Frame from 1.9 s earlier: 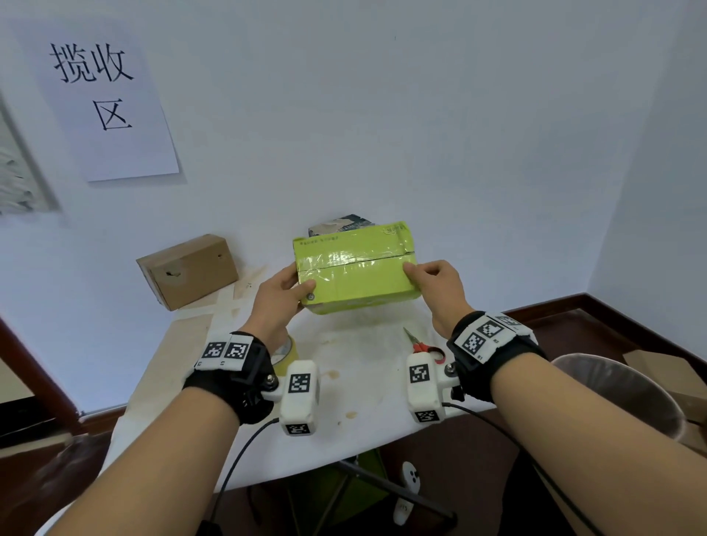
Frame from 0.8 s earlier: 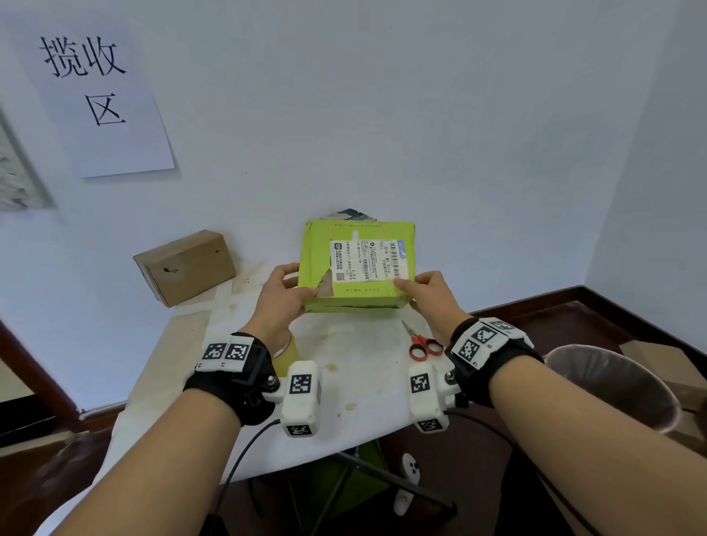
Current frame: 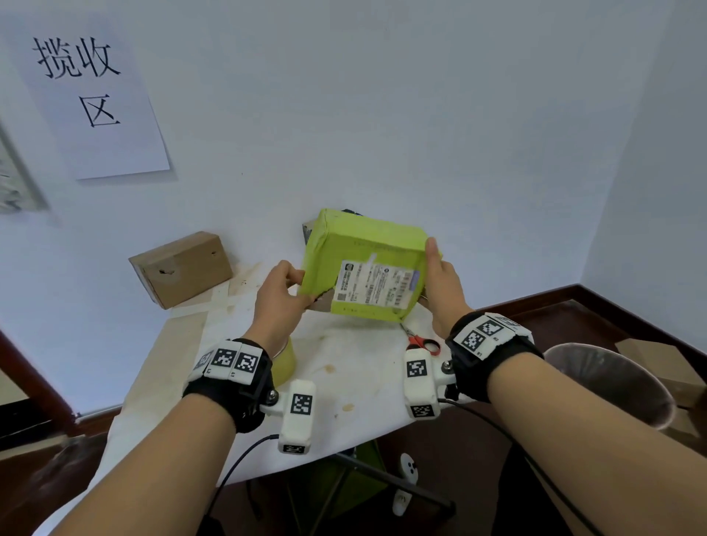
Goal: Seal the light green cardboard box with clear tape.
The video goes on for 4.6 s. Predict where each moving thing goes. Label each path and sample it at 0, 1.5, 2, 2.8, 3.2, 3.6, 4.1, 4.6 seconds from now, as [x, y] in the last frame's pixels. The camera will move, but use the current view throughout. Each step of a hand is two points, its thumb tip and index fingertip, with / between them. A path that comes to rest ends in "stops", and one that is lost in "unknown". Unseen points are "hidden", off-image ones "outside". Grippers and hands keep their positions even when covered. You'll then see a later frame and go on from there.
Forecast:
light green cardboard box: [365, 266] [338, 268] [357, 293] [352, 297] [355, 302] [364, 302] stops
red-handled scissors: [418, 339] [418, 339] [418, 339] [420, 317] [440, 268] [426, 256] [414, 250] [409, 251]
left hand: [313, 296]/[301, 287] [324, 302]/[322, 301] [334, 296]/[330, 276] [353, 301]/[342, 283] [381, 295]/[363, 280] [389, 289]/[368, 267] stops
right hand: [426, 232]/[413, 260] [376, 249]/[384, 226] [408, 275]/[409, 255] [425, 319]/[423, 315] [445, 259]/[447, 256] [433, 241]/[431, 237] [408, 240]/[402, 231] [402, 244]/[394, 233]

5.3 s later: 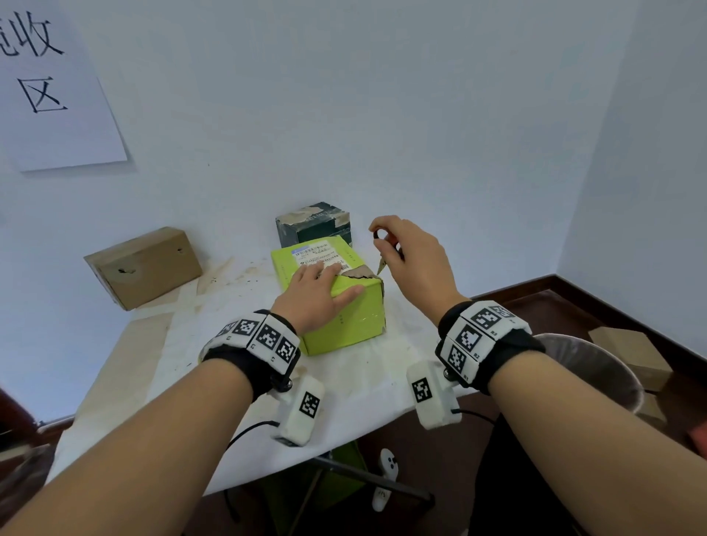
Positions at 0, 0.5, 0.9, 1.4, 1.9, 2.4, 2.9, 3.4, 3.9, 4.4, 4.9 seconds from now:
red-handled scissors: [386, 245] [380, 255] [400, 274] [401, 275] [394, 261] [418, 260] [427, 326] stops
yellowish clear tape roll: [208, 356] [208, 356] [208, 356] [208, 356] [208, 356] [208, 356] [208, 356] [208, 356] [208, 356] [208, 356] [194, 336]
left hand: [357, 287]/[337, 264] [358, 287]/[338, 264] [359, 287]/[338, 263] [359, 286]/[339, 263] [357, 286]/[337, 264] [357, 286]/[338, 263] [357, 286]/[337, 264] [358, 287]/[339, 263] [358, 287]/[339, 265] [268, 264]/[258, 275] [232, 319]/[220, 319]
right hand: [380, 238]/[371, 229] [376, 245]/[368, 240] [408, 261]/[407, 258] [410, 261]/[409, 258] [389, 253]/[397, 247] [435, 247]/[433, 245] [415, 294]/[408, 287] [377, 273]/[380, 280] [370, 269]/[375, 275] [360, 266]/[379, 275] [359, 237]/[354, 235]

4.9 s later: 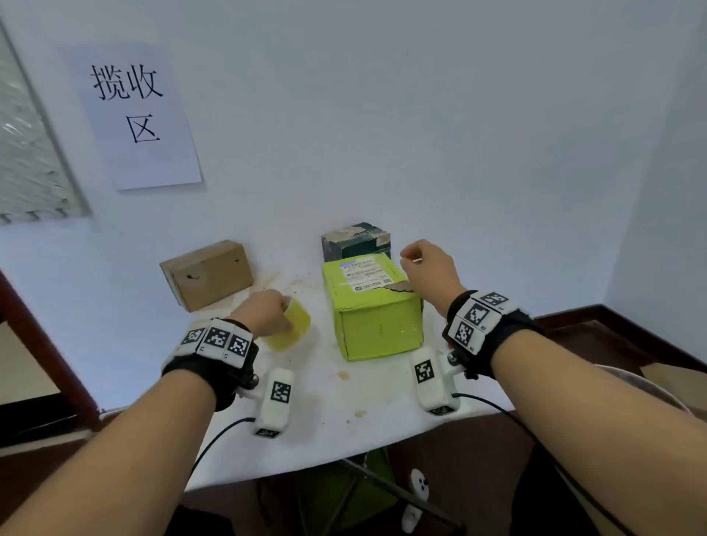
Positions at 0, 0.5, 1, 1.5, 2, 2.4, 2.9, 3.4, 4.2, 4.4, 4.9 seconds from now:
yellowish clear tape roll: [287, 324] [363, 224] [422, 231] [444, 234] [452, 250] [446, 252] [441, 251] [439, 249] [450, 268] [455, 273] [473, 316]
left hand: [288, 322]/[279, 321] [358, 235]/[355, 231] [407, 242]/[400, 239] [425, 239]/[420, 235] [415, 228]/[419, 227] [412, 233]/[413, 235] [406, 228]/[408, 231] [398, 221]/[398, 228] [417, 241]/[414, 246] [417, 245]/[413, 250] [421, 254]/[416, 259]
right hand: [405, 255]/[400, 253] [359, 196]/[354, 196] [411, 199]/[404, 201] [421, 210]/[419, 205] [417, 232]/[422, 216] [419, 235]/[415, 214] [418, 238]/[411, 211] [403, 234]/[417, 251] [410, 252]/[430, 264] [420, 263]/[430, 269] [427, 281]/[442, 295]

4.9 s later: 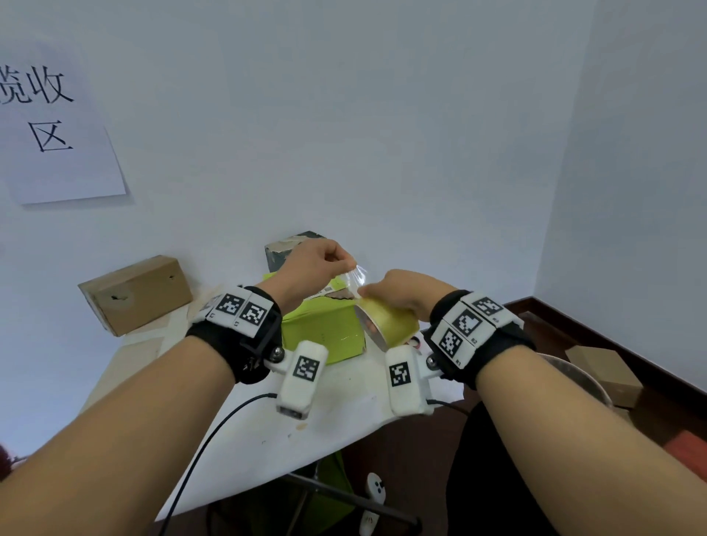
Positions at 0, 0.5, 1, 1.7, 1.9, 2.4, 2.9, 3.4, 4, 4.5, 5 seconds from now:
yellowish clear tape roll: [387, 320] [364, 340] [368, 354] [366, 348] [368, 356] [359, 337] [358, 337] [359, 339] stops
left hand: [353, 262]/[348, 267] [343, 277]/[336, 283] [339, 279]/[333, 286] [345, 272]/[338, 279] [340, 269]/[333, 276] [336, 265]/[329, 272] [335, 272]/[327, 280] [337, 278]/[330, 285] [338, 281]/[328, 285] [324, 283]/[323, 282] [317, 292]/[337, 286]
right hand: [360, 287]/[377, 300] [352, 306]/[358, 320] [344, 316]/[362, 331] [345, 316]/[364, 327] [345, 317]/[366, 328] [353, 296]/[361, 311] [352, 298]/[360, 311] [352, 299]/[363, 314] [353, 300]/[364, 320] stops

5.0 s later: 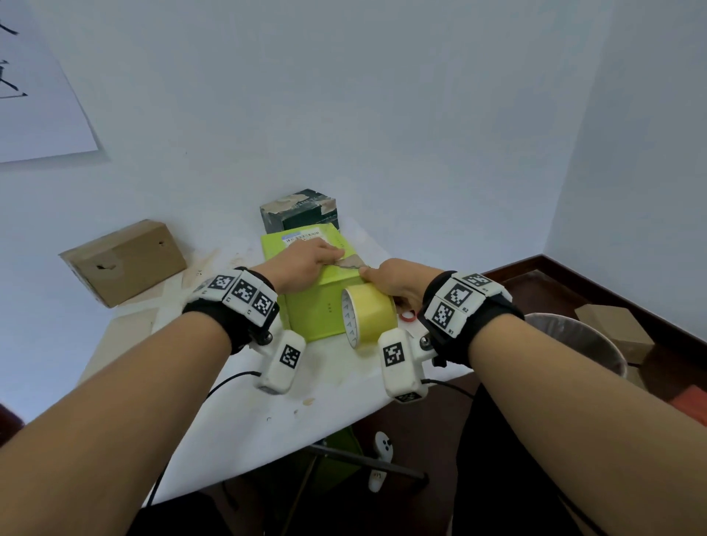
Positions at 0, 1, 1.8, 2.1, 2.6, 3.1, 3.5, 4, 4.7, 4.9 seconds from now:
yellowish clear tape roll: [368, 314] [367, 314] [361, 317] [359, 315] [362, 313] [371, 332] [370, 339] [367, 337] [368, 343] [367, 344]
left hand: [318, 258]/[340, 250] [336, 283]/[353, 255] [337, 284]/[325, 249] [337, 282]/[340, 253] [335, 282]/[338, 254] [337, 283]/[340, 256] [338, 283]/[341, 256] [325, 295]/[347, 257] [359, 273]/[365, 268] [359, 281]/[364, 267]
right hand: [361, 266]/[375, 290] [358, 266]/[374, 291] [357, 264]/[366, 294] [345, 274]/[350, 287] [358, 282]/[352, 290] [367, 293]/[356, 315] [367, 305]/[357, 323] [362, 298]/[352, 312] [360, 303]/[357, 323] [350, 301]/[353, 328]

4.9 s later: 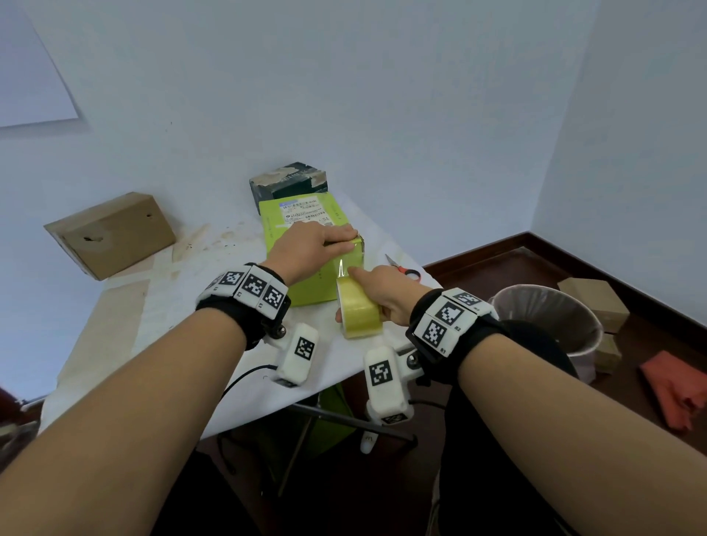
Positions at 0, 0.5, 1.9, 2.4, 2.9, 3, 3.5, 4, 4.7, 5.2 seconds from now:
light green cardboard box: [309, 248] [309, 247] [310, 243] [309, 245] [299, 238] [299, 240] [293, 235] [306, 237] stops
red-handled scissors: [402, 270] [402, 270] [386, 246] [349, 191] [324, 206] [320, 211] [313, 217] [311, 217] [313, 221] [326, 204]
yellowish clear tape roll: [359, 306] [357, 302] [355, 295] [355, 295] [355, 295] [355, 295] [326, 296] [311, 301] [306, 313] [308, 310]
left hand: [351, 246]/[355, 233] [351, 244]/[355, 233] [346, 249]/[356, 231] [328, 249]/[351, 231] [311, 242]/[328, 222] [300, 225]/[309, 212] [324, 269]/[325, 272] [318, 260]/[322, 273] [317, 276]/[320, 284] [319, 273]/[322, 279]
right hand: [343, 264]/[346, 291] [347, 261]/[351, 289] [388, 249]/[393, 243] [351, 208]/[348, 196] [328, 220]/[324, 210] [327, 226]/[324, 216] [323, 231]/[315, 221] [318, 230]/[318, 226] [320, 231]/[325, 225] [329, 216]/[325, 206]

